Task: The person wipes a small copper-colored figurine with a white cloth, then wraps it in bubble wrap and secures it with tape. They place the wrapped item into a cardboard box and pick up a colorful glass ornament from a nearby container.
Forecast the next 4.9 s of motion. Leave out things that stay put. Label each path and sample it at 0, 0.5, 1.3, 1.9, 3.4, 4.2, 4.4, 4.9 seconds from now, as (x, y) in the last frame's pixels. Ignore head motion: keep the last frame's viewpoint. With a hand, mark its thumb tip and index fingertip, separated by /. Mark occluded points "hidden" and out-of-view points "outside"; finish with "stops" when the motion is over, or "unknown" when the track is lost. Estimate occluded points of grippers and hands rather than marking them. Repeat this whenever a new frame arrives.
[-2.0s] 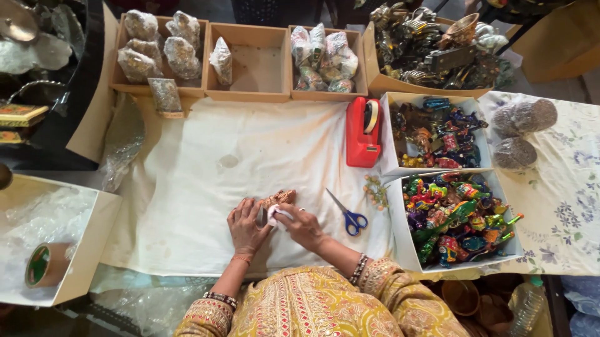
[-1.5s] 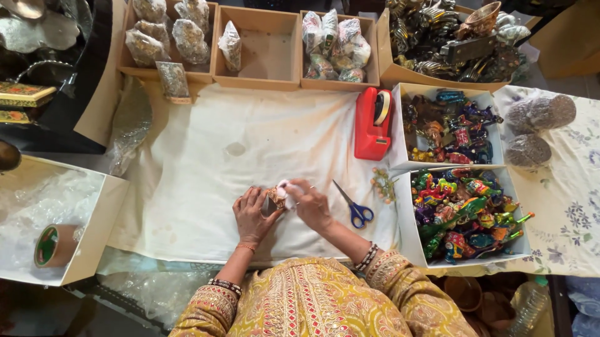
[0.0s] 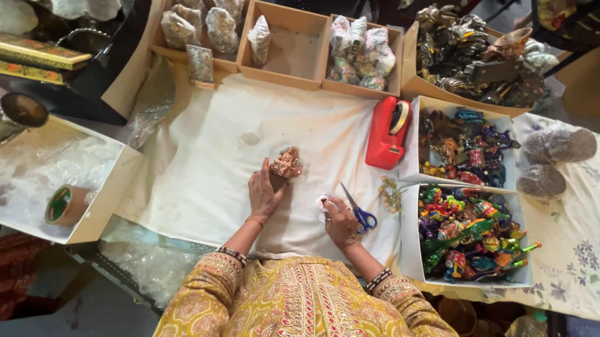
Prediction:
pinkish-white cloth: (323, 205) (325, 202) (346, 175) (359, 168) (359, 168) (359, 168) (365, 169) (366, 158)
clear bubble wrap sheet: hidden hidden hidden hidden (241, 213) (228, 200) (226, 203) (222, 204)
left hand: (287, 186)/(265, 158) (271, 222)/(267, 204) (179, 263)/(173, 256) (200, 225)/(175, 227) (216, 241)/(204, 201) (235, 211)/(235, 203) (231, 225)/(238, 206) (232, 219)/(232, 204)
right hand: (328, 212)/(325, 202) (325, 211)/(321, 202) (321, 189)/(330, 172) (312, 201)/(318, 183) (274, 197)/(266, 194) (320, 191)/(322, 170) (337, 182)/(341, 160) (353, 177)/(361, 157)

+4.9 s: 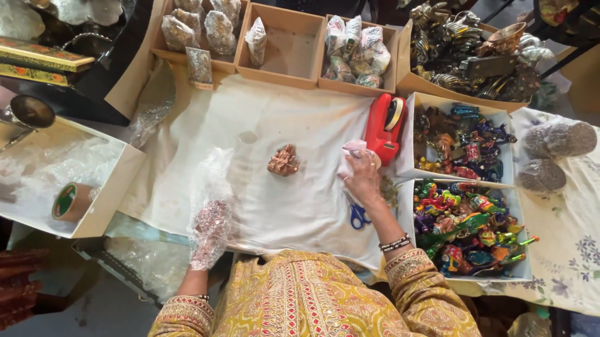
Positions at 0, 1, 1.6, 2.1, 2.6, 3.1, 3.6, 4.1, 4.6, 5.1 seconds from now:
small copper-colored figurine: (284, 161) (284, 161) (284, 161) (292, 158) (314, 154) stops
clear bubble wrap sheet: (211, 206) (243, 172) (232, 177) (227, 175) (248, 163) (264, 168) (256, 164) (261, 167) (260, 165) (258, 161)
left hand: (221, 221)/(222, 206) (234, 189)/(237, 166) (243, 189)/(248, 190) (235, 188)/(240, 178) (262, 182)/(264, 173) (261, 206)/(266, 188) (275, 221)/(278, 212) (257, 189)/(255, 166) (249, 191)/(236, 167) (225, 191)/(223, 172)
right hand: (340, 176)/(348, 156) (269, 196)/(267, 194) (257, 194)/(260, 190) (299, 173)/(284, 156) (271, 172)/(268, 164) (290, 166)/(290, 150) (266, 181)/(265, 172) (264, 215)/(268, 185) (259, 225)/(265, 186) (258, 220)/(265, 186)

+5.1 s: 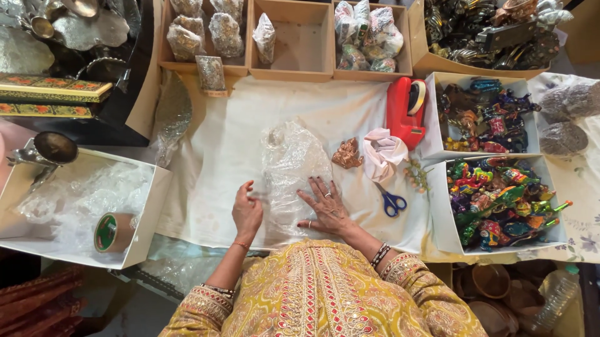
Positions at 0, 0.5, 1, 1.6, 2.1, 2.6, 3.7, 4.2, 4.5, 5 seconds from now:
small copper-colored figurine: (348, 154) (348, 154) (348, 154) (347, 151) (346, 144) (284, 185) (344, 164) stops
clear bubble wrap sheet: (294, 176) (294, 176) (294, 176) (294, 176) (294, 175) (283, 196) (298, 169) stops
left hand: (260, 201)/(255, 182) (296, 204)/(294, 179) (307, 207)/(305, 182) (313, 225)/(316, 196) (300, 220)/(308, 193) (301, 215)/(308, 198) (302, 223)/(310, 189) (310, 190)/(313, 171) (305, 181)/(307, 156) (310, 204)/(313, 182)
right hand: (298, 226)/(299, 191) (299, 225)/(300, 189) (300, 224)/(301, 189) (341, 166)/(343, 149) (361, 143)/(356, 138) (309, 176)/(299, 168) (298, 199)/(299, 180) (310, 232)/(306, 196) stops

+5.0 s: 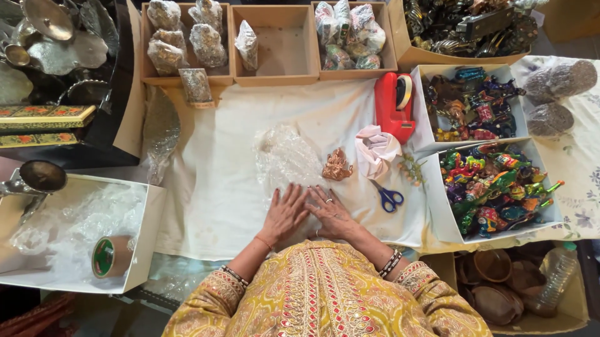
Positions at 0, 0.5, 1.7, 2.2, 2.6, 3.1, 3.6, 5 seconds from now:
small copper-colored figurine: (337, 166) (330, 164) (294, 173) (294, 178) (290, 179) (289, 184) stops
left hand: (306, 210)/(306, 188) (313, 237)/(319, 206) (308, 232)/(311, 206) (304, 232)/(307, 208) (301, 236)/(309, 219) (299, 238)/(303, 230) (282, 236)/(282, 231) (272, 146)/(245, 125)
right hand: (311, 237)/(303, 203) (330, 175)/(326, 162) (300, 177)/(301, 169) (305, 184)/(300, 180) (298, 188)/(297, 188) (302, 199)/(311, 184) (315, 225)/(311, 215) (290, 195)/(283, 185)

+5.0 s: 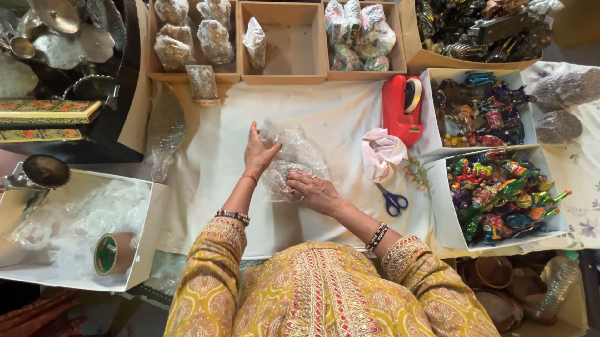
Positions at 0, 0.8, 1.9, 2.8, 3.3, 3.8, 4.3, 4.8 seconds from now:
clear bubble wrap sheet: (294, 165) (297, 175) (292, 182) (295, 182) (291, 179) (291, 179) stops
left hand: (278, 143)/(251, 121) (294, 191)/(298, 186) (250, 196)/(261, 183) (281, 204)/(286, 198) (286, 199)/(286, 197) (292, 202)/(288, 191) (287, 193)/(285, 186) (297, 175)/(288, 160)
right hand: (295, 193)/(288, 182) (301, 191)/(306, 176) (304, 199)/(293, 193) (313, 200)/(297, 194) (297, 207)/(295, 195) (301, 196)/(296, 190) stops

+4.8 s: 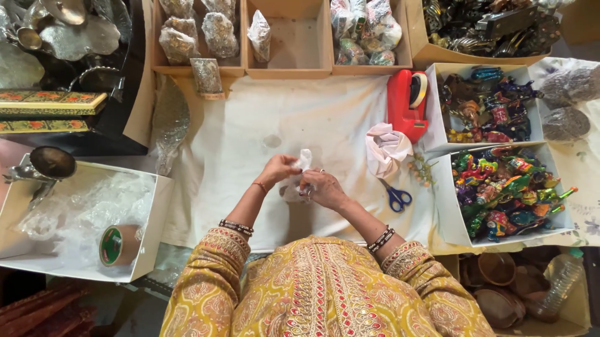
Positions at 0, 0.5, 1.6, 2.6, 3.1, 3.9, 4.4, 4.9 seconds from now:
small copper-colored figurine: (298, 187) (298, 188) (298, 189) (305, 187) (309, 184) stops
left hand: (301, 170)/(292, 156) (299, 197)/(302, 183) (297, 196)/(294, 187) (304, 183)/(294, 172) (304, 182)/(299, 174) (304, 190)/(302, 180) (304, 184)/(299, 177) (303, 182)/(299, 173)
right hand: (304, 190)/(304, 187) (304, 189)/(306, 184) (310, 192)/(304, 187) (313, 189)/(308, 182) (311, 185)/(310, 169) (311, 180)/(312, 167) (311, 182)/(312, 168) (319, 189)/(319, 169)

